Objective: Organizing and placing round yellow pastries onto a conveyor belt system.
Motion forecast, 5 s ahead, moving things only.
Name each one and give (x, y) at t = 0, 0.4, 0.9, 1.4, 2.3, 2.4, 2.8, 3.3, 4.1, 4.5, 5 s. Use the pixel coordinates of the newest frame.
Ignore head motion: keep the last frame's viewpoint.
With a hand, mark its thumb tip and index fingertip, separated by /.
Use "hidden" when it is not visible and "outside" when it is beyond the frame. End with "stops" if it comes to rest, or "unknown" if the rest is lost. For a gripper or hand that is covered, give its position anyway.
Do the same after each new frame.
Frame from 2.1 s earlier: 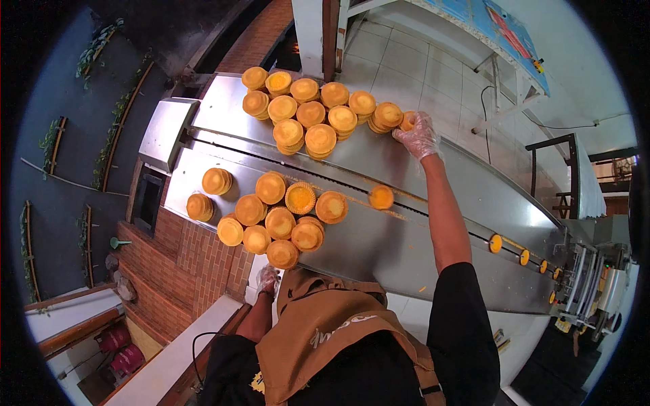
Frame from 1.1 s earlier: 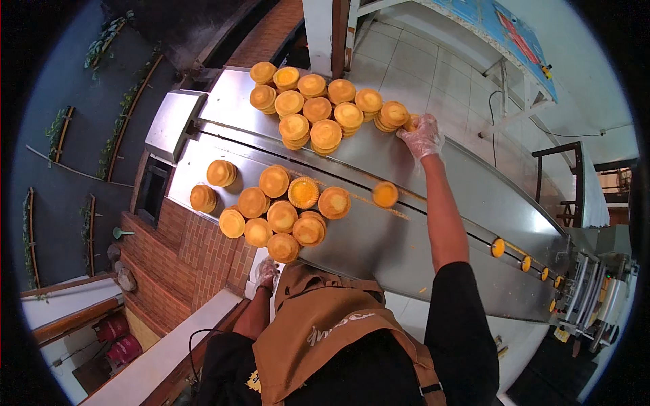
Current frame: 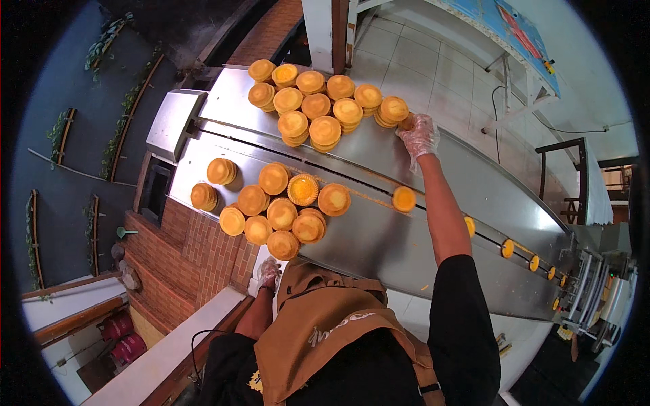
round yellow pastry: (406, 122) (401, 196) (488, 233) stops
round yellow pastry: hidden (409, 124) (406, 124) (387, 191) (436, 210) stops
round yellow pastry: (394, 110) (394, 110) (394, 110) (394, 110) (398, 184) (397, 195) (503, 241) stops
round yellow pastry: hidden hidden hidden hidden (384, 108) (384, 108) (384, 108) (399, 177) (459, 221) stops
round yellow pastry: hidden hidden hidden hidden hidden hidden hidden (389, 113) (379, 115) (390, 192) (456, 224)
right hand: (400, 131)/(412, 121) (387, 200)/(407, 186) (400, 131)/(414, 123) (381, 199)/(399, 181) (384, 192)/(404, 177) (382, 200)/(403, 185) (389, 153)/(398, 146) (386, 185)/(407, 170) (375, 122)/(385, 110) (379, 200)/(398, 184) (375, 120)/(389, 107)

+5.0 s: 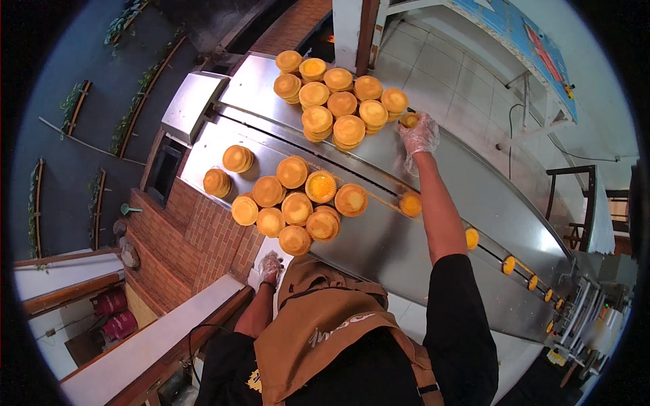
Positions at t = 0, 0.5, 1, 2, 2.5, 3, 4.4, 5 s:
round yellow pastry: (409, 121) (407, 196) (508, 264) (508, 264) (508, 264) (508, 264) (508, 264) hidden
round yellow pastry: (350, 200) (350, 200) (356, 199) (470, 238) stops
round yellow pastry: hidden hidden hidden (349, 200) (434, 212) (503, 260) stops
round yellow pastry: hidden hidden hidden hidden hidden hidden (352, 208) (386, 188)
left hand: (271, 251)/(277, 254) (287, 257)/(289, 257) (289, 245)/(290, 244) (288, 251)/(289, 247) (290, 247)/(292, 243) (288, 249)/(288, 245) (287, 250)/(288, 245) (285, 249)/(286, 250)
right hand: (400, 126)/(416, 115) (399, 201)/(421, 186) (351, 219)/(354, 197) (347, 218)/(350, 204) (421, 216)/(437, 212) (390, 216)/(405, 193) (356, 223)/(363, 203) (383, 185)/(393, 173)

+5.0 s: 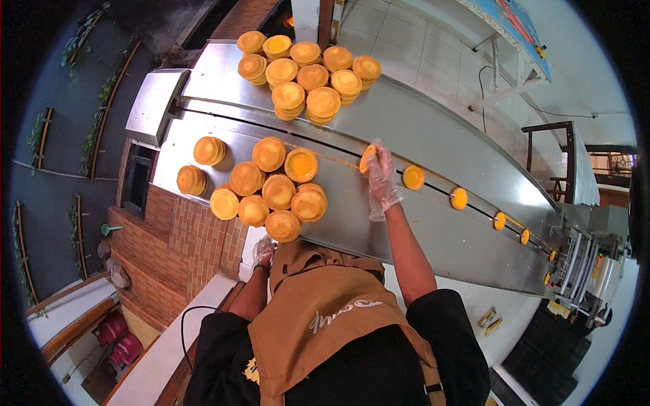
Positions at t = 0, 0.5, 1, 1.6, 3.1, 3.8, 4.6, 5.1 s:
round yellow pastry: (369, 159) (392, 169) (392, 169) (392, 169) hidden hidden hidden hidden
round yellow pastry: (309, 205) (310, 206) (404, 172) (490, 214) (529, 239) hidden hidden hidden
round yellow pastry: hidden hidden hidden hidden (323, 198) (375, 162) (408, 176) (408, 176)
round yellow pastry: hidden hidden hidden hidden hidden (310, 198) (346, 182) (468, 204)
round yellow pastry: (282, 225) (282, 225) (282, 225) (282, 225) (282, 225) (274, 225) (290, 225) (320, 213)
left hand: (272, 238)/(273, 239) (267, 238)/(270, 241) (277, 241)/(273, 241) (271, 240)/(268, 233) (261, 237)/(263, 236) (265, 232)/(260, 232) (289, 231)/(283, 240) (311, 218)/(307, 222)
right hand: (365, 157)/(373, 144) (320, 223)/(305, 205) (415, 187)/(421, 184) (480, 219)/(487, 216) (358, 169)/(365, 156) (358, 167)/(379, 152) (341, 193)/(346, 172) (354, 172)/(367, 157)

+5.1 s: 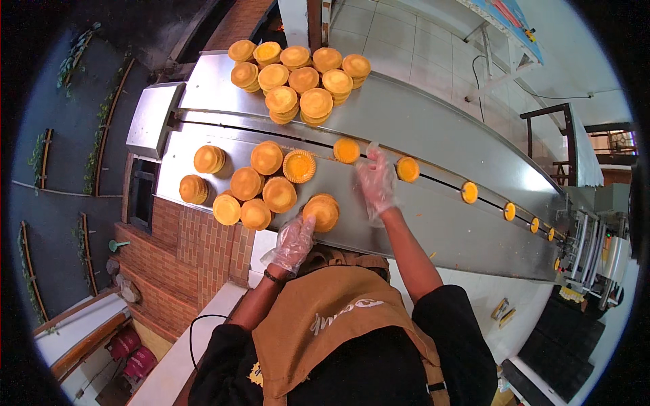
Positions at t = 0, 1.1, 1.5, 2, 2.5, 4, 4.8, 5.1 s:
round yellow pastry: (321, 213) (406, 168) (406, 168) (406, 168) (406, 168) (406, 168) hidden hidden
round yellow pastry: hidden (331, 208) (346, 187) (512, 209) (512, 209) (512, 209) (512, 209) hidden
round yellow pastry: hidden hidden (329, 207) (329, 207) (361, 177) (466, 190) stops
round yellow pastry: (299, 166) (299, 166) (299, 166) (299, 166) (299, 166) (319, 142) (361, 157) (361, 157)
round yellow pastry: hidden hidden hidden hidden hidden (300, 167) (284, 170) (373, 158)
left hand: (312, 218)/(310, 223) (305, 210)/(315, 206) (300, 206)/(313, 202) (300, 205)/(313, 201) (300, 205)/(314, 202) (262, 238)/(273, 241) (270, 245)/(274, 244) (269, 240)/(275, 242)
right hand: (352, 169)/(364, 153) (354, 183)/(365, 165) (340, 204)/(351, 189) (361, 166)/(376, 150) (350, 192)/(362, 173) (311, 159)/(315, 142) (304, 184)/(297, 167) (359, 170)/(373, 156)

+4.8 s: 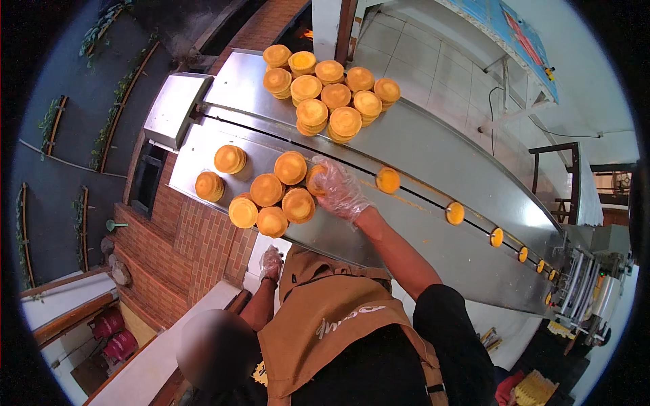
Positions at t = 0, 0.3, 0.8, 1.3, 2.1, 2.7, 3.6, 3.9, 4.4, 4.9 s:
round yellow pastry: (318, 180) (399, 184) (507, 254) (507, 254) (507, 254) (507, 254) hidden hidden hidden hidden
round yellow pastry: hidden (334, 180) (381, 178) (473, 231) (473, 231) (473, 231) (473, 231) hidden hidden hidden
round yellow pastry: hidden hidden (331, 179) (388, 184) (419, 197) (419, 197) (419, 197) (419, 197) hidden hidden
round yellow pastry: hidden hidden hidden (332, 178) (342, 178) (354, 162) (354, 162) (354, 162) (354, 162) hidden
round yellow pastry: hidden hidden hidden hidden hidden hidden (403, 185) (382, 168) stops
round yellow pastry: hidden hidden hidden hidden hidden hidden (320, 204) (320, 204) (410, 191) (503, 253)
left hand: (278, 245)/(282, 245) (278, 240)/(283, 243) (278, 235)/(284, 239) (275, 241)/(283, 246) (279, 240)/(284, 245) (281, 236)/(286, 242) (256, 228)/(262, 229) (258, 222)/(265, 226) (265, 222)/(271, 227) (269, 220)/(274, 221)
right hand: (329, 195)/(327, 178) (383, 192)/(398, 181) (368, 185)/(379, 169) (375, 192)/(389, 181) (337, 193)/(341, 173) (352, 192)/(355, 168) (393, 188)/(409, 179) (340, 211)/(348, 192) (393, 198)/(411, 187) (341, 210)/(351, 191)

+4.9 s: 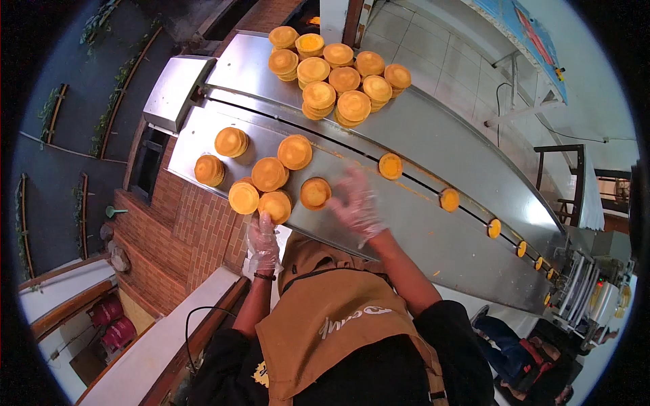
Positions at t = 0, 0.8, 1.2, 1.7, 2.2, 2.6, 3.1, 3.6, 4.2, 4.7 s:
round yellow pastry: hidden (387, 165) (409, 177) (409, 177) (409, 177) (409, 177) hidden hidden hidden hidden
round yellow pastry: hidden (318, 192) (320, 193) (392, 169) (409, 176) (409, 176) (409, 176) (409, 176) hidden hidden
round yellow pastry: (274, 207) (277, 205) (284, 206) (331, 204) (340, 200) (406, 174) (461, 205) (461, 205) (461, 205) hidden
round yellow pastry: hidden hidden hidden hidden hidden hidden (338, 200) (394, 167) (470, 212) (470, 212)
round yellow pastry: hidden hidden hidden hidden hidden hidden hidden hidden (342, 199) (380, 163)
left hand: (262, 213)/(268, 213) (267, 211)/(271, 214) (277, 212)/(274, 220) (322, 208)/(316, 202) (321, 201)/(325, 205) (318, 201)/(322, 198) (317, 200)/(325, 200) (317, 201)/(325, 203) (320, 201)/(328, 202) (304, 155)/(288, 141)
right hand: (338, 199)/(347, 179) (389, 168)/(398, 160) (322, 210)/(319, 185) (391, 167)/(398, 159) (337, 217)/(349, 200) (394, 177)/(414, 169) (330, 214)/(341, 191) (382, 170)/(402, 157) (339, 212)/(342, 192) (373, 165)/(390, 153)

